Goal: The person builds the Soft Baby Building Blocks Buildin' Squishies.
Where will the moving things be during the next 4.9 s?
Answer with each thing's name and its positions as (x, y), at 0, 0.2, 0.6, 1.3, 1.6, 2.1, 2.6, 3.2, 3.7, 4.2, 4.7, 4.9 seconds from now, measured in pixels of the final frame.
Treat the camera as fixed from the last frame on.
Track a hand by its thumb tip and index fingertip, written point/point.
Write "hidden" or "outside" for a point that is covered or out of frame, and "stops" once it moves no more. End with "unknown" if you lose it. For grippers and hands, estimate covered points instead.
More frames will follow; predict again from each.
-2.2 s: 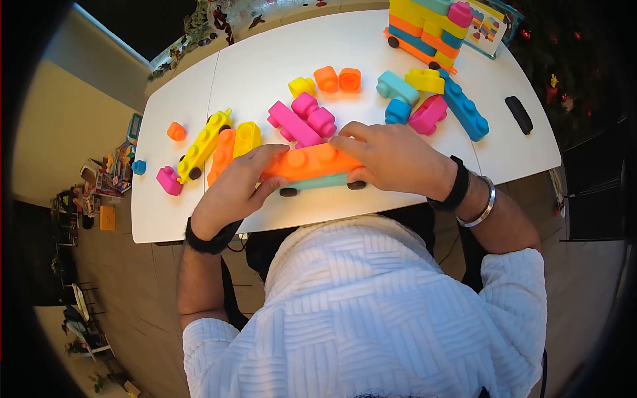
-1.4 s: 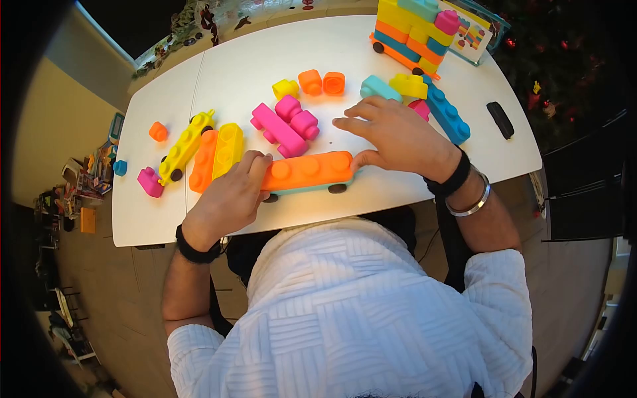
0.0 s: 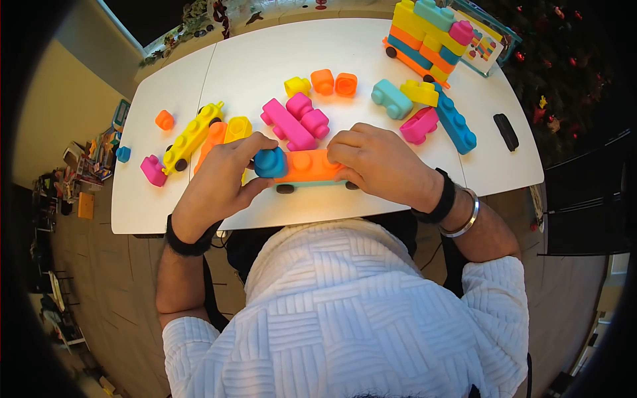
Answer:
light teal wheeled base: (314, 184) (313, 183) (314, 182) (311, 182) (311, 182) (317, 182) (318, 182) (316, 183) (314, 183) (293, 195) stops
long orange four-stud block: (310, 166) (309, 166) (310, 165) (332, 158) (332, 158) (316, 175) (317, 176) (314, 177) (314, 177) (298, 188) stops
yellow three-stud block: (238, 132) (238, 132) (236, 147) (284, 144) (321, 149) (314, 154) (317, 157) (314, 159) (319, 156) (314, 160) (309, 165) (307, 166)
pink two-stud block: (419, 125) (419, 125) (419, 125) (419, 125) (419, 125) (419, 125) (419, 125) (419, 125) (407, 132) (249, 166) (259, 165) (262, 165)
left hand: (273, 180)/(272, 147) (274, 179)/(274, 143) (244, 178)/(251, 128) (258, 173)/(266, 122) (288, 224)/(285, 130) (277, 180)/(280, 143) (278, 180)/(281, 143) (274, 183)/(292, 138) (272, 184)/(279, 139) (290, 184)/(275, 115) (280, 181)/(280, 130) (277, 183)/(278, 140)
right hand: (342, 174)/(338, 159) (343, 174)/(337, 158) (343, 170)/(339, 156) (330, 162)/(311, 150) (340, 164)/(337, 128) (337, 166)/(325, 126) (345, 172)/(332, 132) (342, 174)/(326, 126) (412, 135)/(408, 127) (296, 160)/(291, 109) (319, 170)/(302, 123) (315, 172)/(297, 125)

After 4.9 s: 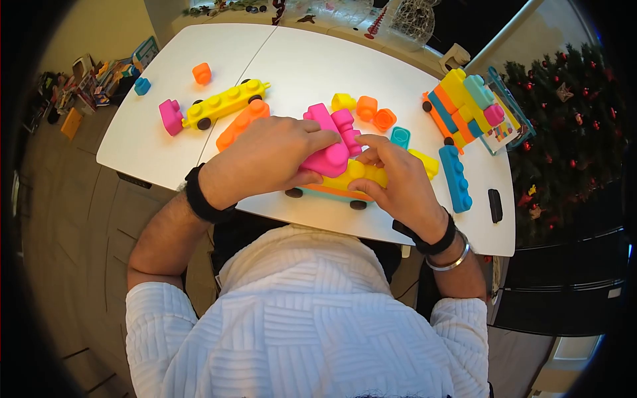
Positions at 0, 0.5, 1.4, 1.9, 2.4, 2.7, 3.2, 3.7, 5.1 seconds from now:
light teal wheeled base: (326, 196) (325, 196) (349, 198) (386, 209) (355, 199) (339, 197) (346, 198) stops
long orange four-stud block: (328, 191) (327, 190) (349, 191) (385, 201) (357, 193) (342, 192) (348, 194) (353, 193) (347, 195)
yellow three-stud block: (352, 176) (348, 175) (366, 176) (403, 183) (367, 180) (349, 187) (359, 190) (359, 188) (349, 189)
pink two-stud block: (323, 159) (317, 159) (329, 158) (368, 166) (330, 160) (320, 159) (319, 158) (320, 157) (324, 177)
pink two-stud block: (171, 117) (171, 117) (168, 117) (302, 95) (400, 151) (361, 168) (365, 170) (377, 171) (371, 187)
long blue four-stud block: (456, 178) (456, 178) (456, 178) (456, 178) (456, 178) (456, 178) (456, 178) (454, 174) (349, 159)
left hand: (317, 181)/(335, 143) (309, 187)/(326, 141) (173, 129)/(177, 92) (279, 133)/(313, 19) (333, 198)/(352, 129) (319, 187)/(330, 138) (320, 182)/(329, 139) (303, 176)/(319, 75) (287, 162)/(319, 132)
right hand: (353, 184)/(357, 138) (350, 183)/(353, 150) (354, 183)/(365, 150) (384, 190)/(402, 154) (408, 172)/(408, 123) (367, 186)/(351, 143) (414, 154)/(424, 121) (449, 188)/(461, 159) (375, 188)/(362, 145)

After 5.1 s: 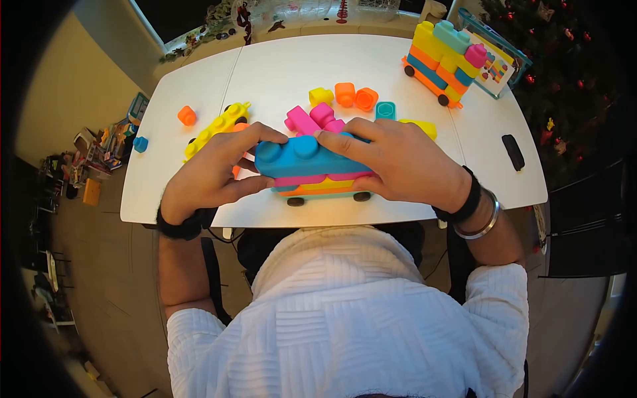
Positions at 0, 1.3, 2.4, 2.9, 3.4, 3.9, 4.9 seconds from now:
light teal wheeled base: (328, 196) (359, 198) (350, 195) (356, 189) (353, 36) (371, 56) (357, 71)
long orange four-stud block: (326, 191) (357, 193) (350, 190) (359, 180) (351, 29) (372, 49) (357, 63)
small blue block: hidden (297, 187) (287, 183) (294, 175) (310, 20) (344, 40) (329, 53)
yellow three-stud block: (326, 185) (358, 187) (357, 185) (367, 173) (377, 86) (380, 41) (367, 52)
pink two-stud block: (299, 181) (311, 179) (296, 176) (303, 165) (335, 76) (353, 31) (339, 41)
pink two-stud block: (348, 176) (361, 179) (374, 178) (378, 162) (389, 77) (392, 33) (380, 41)
long blue four-stud block: (317, 156) (337, 157) (330, 151) (349, 137) (366, 60) (373, 22) (358, 27)
small orange block: (187, 115) (262, 139) (262, 137) (271, 119) hidden hidden (326, 12)
left hand: (264, 177)/(282, 140) (263, 172)/(257, 119) (297, 197)/(302, 157) (309, 185)/(312, 147) (320, 32)/(325, 5) (343, 52)/(342, 39) (307, 44)/(306, 18)
right hand: (359, 174)/(325, 139) (357, 177)/(329, 137) (387, 186)/(380, 77) (486, 133)/(494, 40) (515, 101)/(510, 34) (497, 96)/(496, 42) (466, 113)/(487, 49)

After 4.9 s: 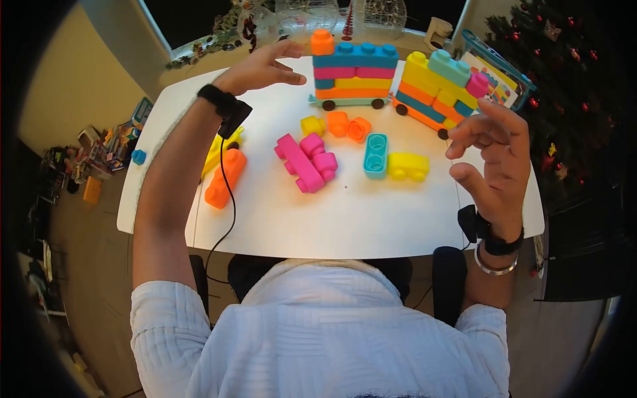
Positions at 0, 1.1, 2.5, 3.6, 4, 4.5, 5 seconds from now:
yellow wheeled base: (217, 151) (255, 172) (321, 219) (303, 225) (308, 222) (314, 225) (313, 225)
pink three-stud block: (300, 163) (300, 163) (301, 174) (314, 210) (320, 209) stops
small pink block: (324, 164) (324, 164) (324, 164) (324, 169) (288, 174) (278, 208) (280, 212)
left hand: (301, 77)/(303, 48) (213, 199)/(221, 156) (278, 166)/(303, 150) (308, 172)/(333, 160) (284, 190)/(295, 161) (280, 226)/(282, 195) (266, 224)/(295, 184)
right hand: (447, 173)/(479, 100) (370, 203)/(372, 151) (355, 203)/(354, 179) (336, 219)/(321, 191) (344, 218)/(335, 192) (336, 221)/(332, 194) (336, 223)/(332, 193)

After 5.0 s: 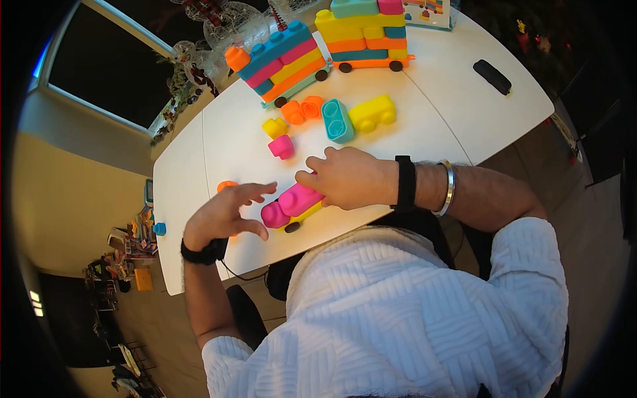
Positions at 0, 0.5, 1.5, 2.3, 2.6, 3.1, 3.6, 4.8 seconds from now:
pink three-stud block: (302, 198) (308, 193) (300, 196) (300, 191) (292, 193) (284, 209) (282, 210) (297, 203)
small yellow block: (275, 127) (274, 130) (281, 201) (287, 200) (289, 199) (287, 201) (283, 195) (276, 202)
light teal two-stud block: (337, 120) (337, 120) (337, 120) (330, 113) (300, 105) (297, 179) (290, 185) (293, 186)
left hand: (265, 231)/(274, 185) (266, 139)/(276, 112) (292, 211)/(286, 184) (295, 212)/(283, 185) (292, 212)/(281, 186) (288, 211)/(277, 184) (294, 207)/(273, 182) (290, 212)/(271, 187)
right hand: (329, 201)/(310, 177) (329, 202)/(312, 175) (329, 202)/(313, 175) (346, 134)/(332, 134) (327, 115)/(296, 108) (309, 187)/(298, 162) (304, 192)/(290, 165) (321, 117)/(282, 109)

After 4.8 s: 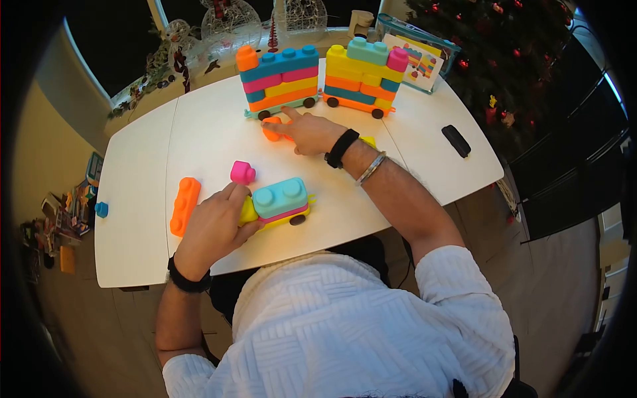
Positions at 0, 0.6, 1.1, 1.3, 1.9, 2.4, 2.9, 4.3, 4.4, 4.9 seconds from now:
yellow wheeled base: (282, 221) (256, 232) (256, 232) (256, 232) (256, 232) (242, 238) (252, 234) (217, 133) stops
pink three-stud block: (283, 214) (262, 226) (262, 226) (262, 226) (262, 226) (244, 233) (252, 229) (226, 116) stops
small pink block: hidden (221, 230) hidden hidden hidden hidden hidden (185, 142) stops
small yellow block: (248, 210) (230, 213) (230, 213) (230, 213) hidden hidden (229, 220) (191, 118) stops
light teal two-stud block: (280, 197) (266, 207) (266, 207) (266, 207) (266, 207) (249, 224) (254, 221) (220, 107) stops
small orange block: (272, 128) (259, 134) (241, 189) (246, 190) (232, 201) (237, 201) (241, 202) (196, 102) stops
small orange block: (289, 136) (278, 140) (273, 158) (271, 167) (273, 193) (259, 199) (262, 202) (215, 92) stops
left hand: (259, 223)/(246, 194) (237, 204)/(219, 152) (251, 200)/(237, 166) (250, 202)/(248, 169) (244, 210)/(235, 188) (253, 218)/(239, 189) (251, 235)/(244, 181) (208, 128)/(200, 98) stops
right hand: (299, 141)/(266, 122) (277, 148)/(257, 129) (266, 168)/(255, 141) (276, 181)/(269, 157) (280, 201)/(257, 179) (267, 210)/(253, 182) (274, 228)/(245, 176) (322, 174)/(304, 118) (322, 174)/(307, 124) (319, 182)/(296, 126)

